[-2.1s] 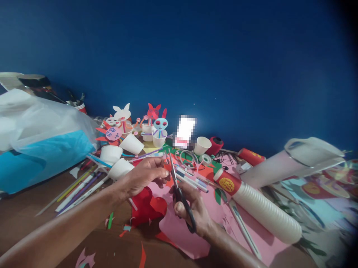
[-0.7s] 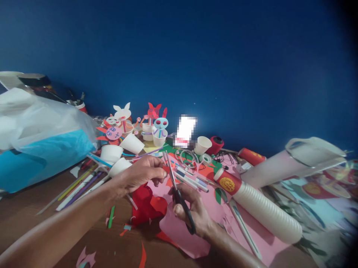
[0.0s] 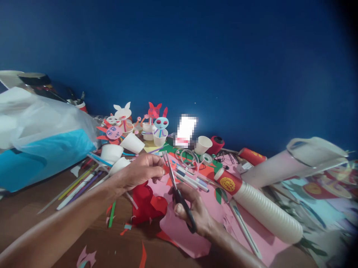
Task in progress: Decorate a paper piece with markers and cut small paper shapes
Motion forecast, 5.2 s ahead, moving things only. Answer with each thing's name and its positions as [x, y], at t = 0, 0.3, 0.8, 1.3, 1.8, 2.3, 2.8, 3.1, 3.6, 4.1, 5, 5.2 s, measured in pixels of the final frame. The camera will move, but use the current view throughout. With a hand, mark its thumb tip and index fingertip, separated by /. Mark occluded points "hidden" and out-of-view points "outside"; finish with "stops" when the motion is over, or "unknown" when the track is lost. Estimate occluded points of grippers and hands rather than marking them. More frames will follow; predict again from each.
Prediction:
small round red paper cutout: [166, 169] [165, 170] [166, 170] [168, 169] [166, 169] [166, 170] [166, 170] [170, 167] [169, 169] [167, 170] [172, 165] [171, 166]
left hand: [165, 173]/[166, 175] [163, 176]/[164, 178] [164, 174]/[164, 175] [170, 173]/[167, 175] [169, 176]/[167, 178] [166, 175]/[166, 178] [167, 175]/[166, 177] [172, 174]/[170, 175] [169, 174]/[168, 175] [168, 176]/[167, 175] [173, 170]/[170, 171] [171, 170]/[169, 171]

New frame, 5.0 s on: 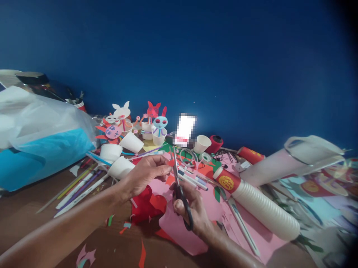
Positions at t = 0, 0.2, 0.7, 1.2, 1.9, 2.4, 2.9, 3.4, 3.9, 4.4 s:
black-handled scissors: [179, 189] [178, 190] [177, 192] [175, 193] [173, 194] [177, 191] stops
small round red paper cutout: [171, 164] [170, 164] [168, 167] [166, 168] [163, 171] [169, 166] stops
left hand: [172, 168]/[168, 170] [169, 168]/[167, 169] [169, 171]/[167, 171] [166, 173]/[165, 173] [162, 176]/[164, 175] [172, 173]/[171, 172] [168, 172]/[167, 172] [164, 174]/[165, 174] [165, 174]/[165, 174] [167, 172]/[167, 172]
right hand: [173, 202]/[171, 190] [171, 204]/[170, 190] [172, 205]/[170, 191] [170, 208]/[168, 194] [168, 211]/[168, 197] [172, 203]/[169, 193] [170, 207]/[168, 193] [169, 210]/[167, 196] [169, 208]/[168, 195] [169, 207]/[167, 193]

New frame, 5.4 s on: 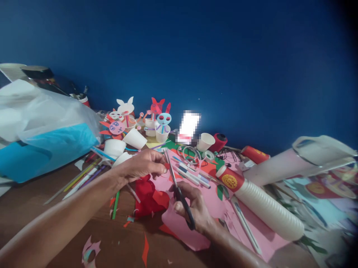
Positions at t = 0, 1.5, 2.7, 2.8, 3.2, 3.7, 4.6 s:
small round red paper cutout: [167, 166] [169, 165] [173, 161] [172, 161] [171, 163] [169, 163] [166, 164]
left hand: [167, 171]/[168, 172] [168, 170]/[168, 170] [174, 165]/[172, 166] [173, 165]/[172, 166] [170, 166]/[171, 166] [168, 167]/[168, 166] [164, 169]/[165, 167]

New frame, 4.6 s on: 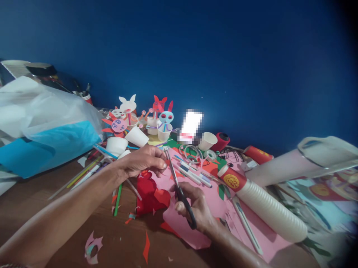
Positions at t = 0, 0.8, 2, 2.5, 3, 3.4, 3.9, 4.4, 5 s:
black-handled scissors: [179, 189] [180, 190] [222, 190] [221, 198] hidden hidden hidden hidden hidden
small round red paper cutout: [168, 162] [163, 164] [168, 159] [166, 153] [172, 158] [174, 158] hidden hidden [174, 157]
left hand: [166, 167]/[167, 166] [162, 168]/[163, 168] [167, 159]/[168, 163] [166, 155]/[166, 158] [173, 158]/[172, 164] [172, 158]/[174, 164] [165, 167]/[162, 163] [163, 170]/[164, 165] [175, 158]/[171, 160]
right hand: [172, 205]/[171, 193] [174, 205]/[172, 192] [229, 199]/[225, 185] [233, 209]/[228, 200] [184, 156]/[177, 157] [179, 158]/[177, 163] [181, 161]/[180, 166] [180, 165]/[177, 168] [180, 158]/[178, 161]

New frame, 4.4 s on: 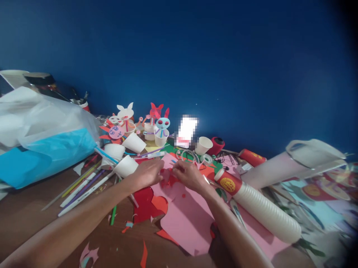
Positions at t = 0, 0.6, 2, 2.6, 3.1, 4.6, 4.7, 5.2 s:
black-handled scissors: hidden hidden [219, 196] [219, 196] [219, 196] [219, 196] [219, 196] [220, 205]
left hand: [160, 176]/[162, 171] [172, 163]/[168, 166] [172, 164]/[171, 163] [171, 162]/[172, 164] [171, 163]/[174, 164] [175, 172]/[178, 176] [177, 176]/[180, 177] [173, 180]/[177, 180]
right hand: [177, 170]/[175, 173] [177, 163]/[174, 167] [181, 164]/[179, 167] [178, 162]/[176, 166] [179, 163]/[177, 166] [201, 178]/[200, 180] [209, 176]/[208, 179] [215, 196]/[219, 197]

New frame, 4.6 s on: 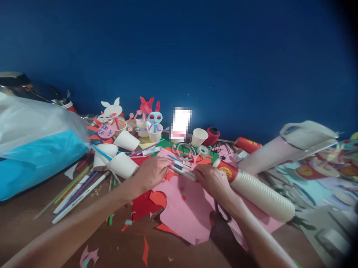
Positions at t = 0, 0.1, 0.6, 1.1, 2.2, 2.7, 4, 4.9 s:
black-handled scissors: [218, 203] [218, 203] [217, 195] [205, 181] [191, 170] [184, 149] [163, 164] [164, 165]
red-orange paper scrap: hidden hidden hidden hidden [171, 158] [158, 148] [168, 160] [154, 149]
left hand: [170, 167]/[174, 170] [172, 170]/[176, 171] [169, 175]/[173, 175] [163, 179]/[166, 177] [173, 159]/[172, 159] [159, 148]/[156, 147] [162, 157]/[162, 158] [152, 150]/[151, 149]
right hand: [197, 170]/[197, 172] [205, 168]/[204, 171] [213, 186]/[216, 186] [204, 178]/[203, 177] [197, 166]/[186, 163] [187, 150]/[181, 151] [167, 167]/[162, 167] [169, 170]/[163, 169]

